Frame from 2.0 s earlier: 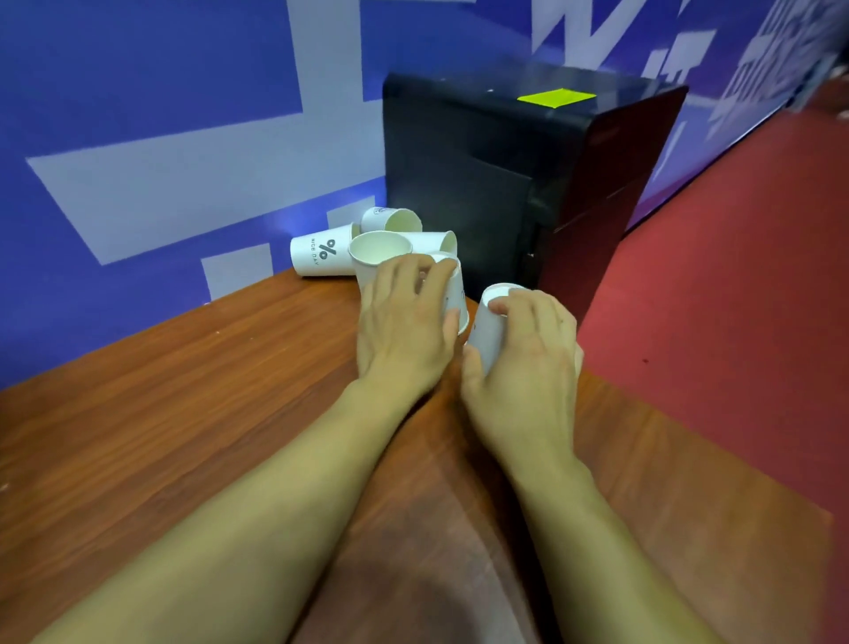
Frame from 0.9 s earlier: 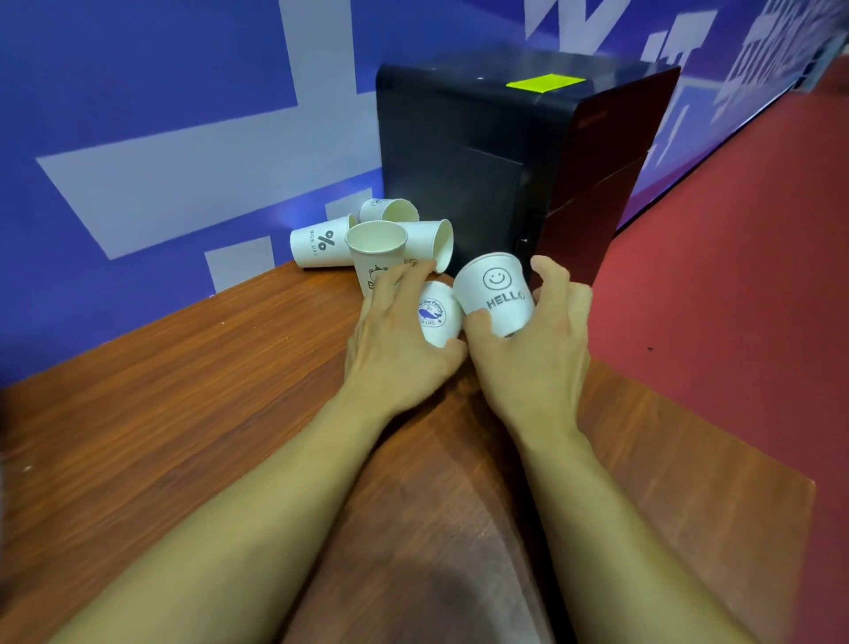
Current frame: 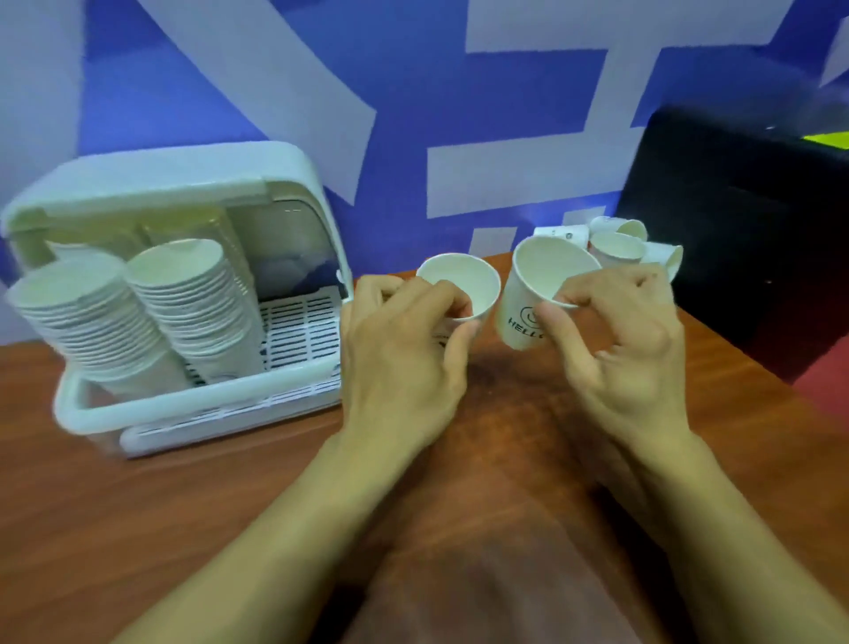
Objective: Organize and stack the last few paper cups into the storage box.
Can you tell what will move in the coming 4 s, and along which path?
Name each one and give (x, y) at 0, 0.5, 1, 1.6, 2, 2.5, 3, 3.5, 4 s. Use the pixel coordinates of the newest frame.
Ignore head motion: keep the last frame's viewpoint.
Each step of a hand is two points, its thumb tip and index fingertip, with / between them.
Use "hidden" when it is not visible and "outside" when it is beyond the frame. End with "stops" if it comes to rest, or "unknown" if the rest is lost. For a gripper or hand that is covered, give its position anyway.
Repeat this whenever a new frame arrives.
paper cup with blue logo: (458, 292) outside outside outside outside (30, 242) (81, 257) (80, 268) (86, 269)
HELLO smiley paper cup: (540, 292) (125, 166) (142, 236) (158, 262) (170, 259) (176, 257) (184, 251) (166, 254) (170, 255)
left hand: (474, 321)/(464, 319) outside outside outside (7, 207)/(13, 219) (65, 252)/(69, 258) (114, 269)/(120, 280) (119, 298)/(112, 294) (131, 301)/(114, 284)
right hand: (551, 297)/(563, 305) (110, 154)/(161, 181) (114, 249)/(149, 259) (128, 274)/(166, 299) (128, 290)/(172, 293) (137, 291)/(172, 291) (166, 281)/(181, 283) (156, 314)/(155, 280) (153, 311)/(155, 275)

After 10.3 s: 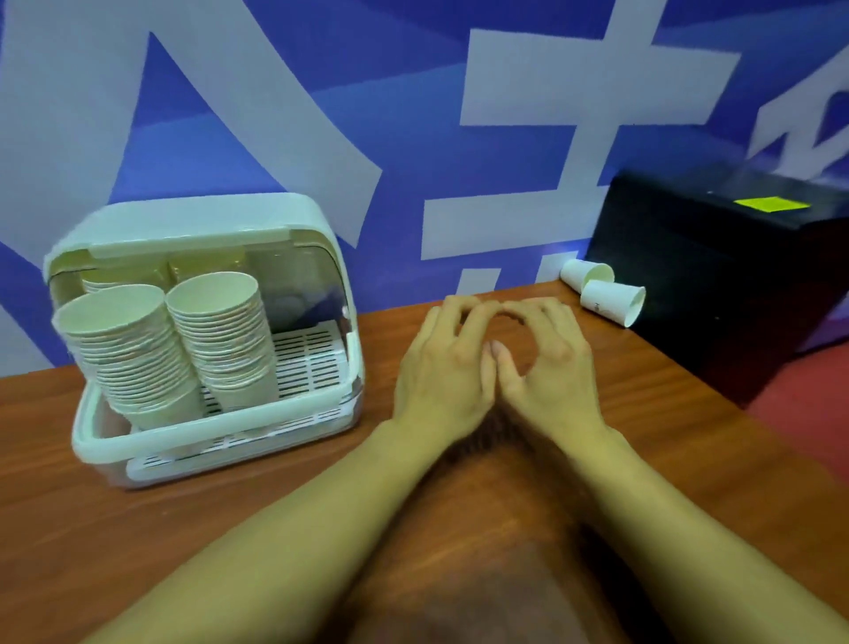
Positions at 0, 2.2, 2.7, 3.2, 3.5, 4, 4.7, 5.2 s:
white paper cup with small blue print: (586, 275) hidden (487, 250) (100, 211) outside outside (52, 258) (107, 304)
white paper cup with dark print: (613, 301) hidden hidden (226, 158) (156, 199) (171, 232) (195, 292) (209, 290)

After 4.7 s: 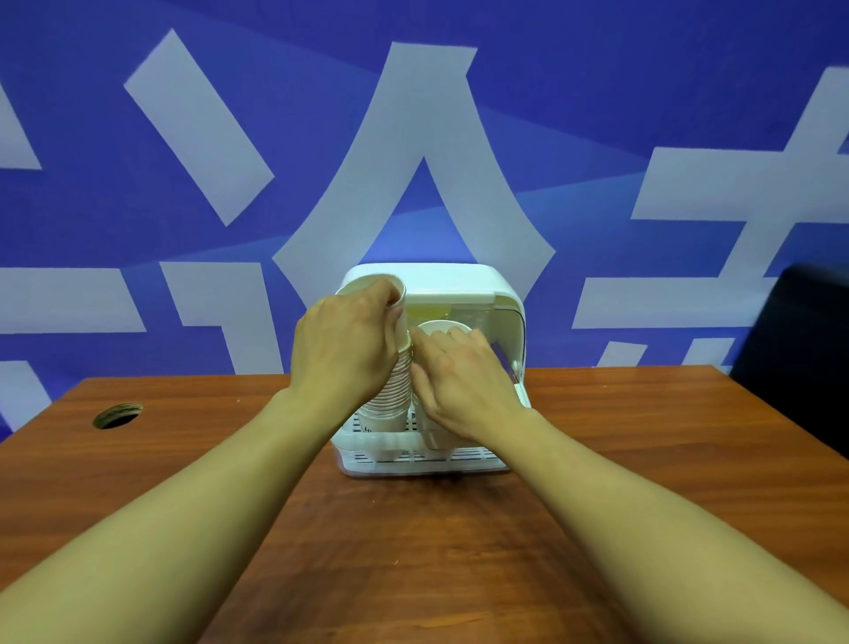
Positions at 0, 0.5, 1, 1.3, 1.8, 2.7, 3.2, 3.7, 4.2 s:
white paper cup with small blue print: (378, 304) (384, 337) (392, 335) hidden hidden hidden hidden hidden hidden
stack of nested paper cups: (386, 388) (386, 388) (386, 388) (392, 371) (406, 368) (402, 365) (383, 365) (365, 361) (366, 373)
stack of nested paper cups: (439, 385) (439, 385) (439, 385) (449, 367) (475, 358) (471, 351) (471, 349) stops
left hand: (392, 302)/(390, 306) (401, 341)/(398, 356) (412, 375)/(408, 340) (419, 383)/(352, 327) (428, 385)/(373, 335) (423, 388)/(368, 345) (413, 381)/(352, 337) (394, 381)/(327, 332) (407, 389)/(379, 338)
right hand: (415, 363)/(415, 343) (426, 373)/(421, 335) (422, 378)/(443, 313) (419, 381)/(466, 332) (450, 368)/(495, 336) (448, 354)/(497, 330) (445, 360)/(492, 341) (410, 375)/(452, 340) (423, 379)/(447, 355)

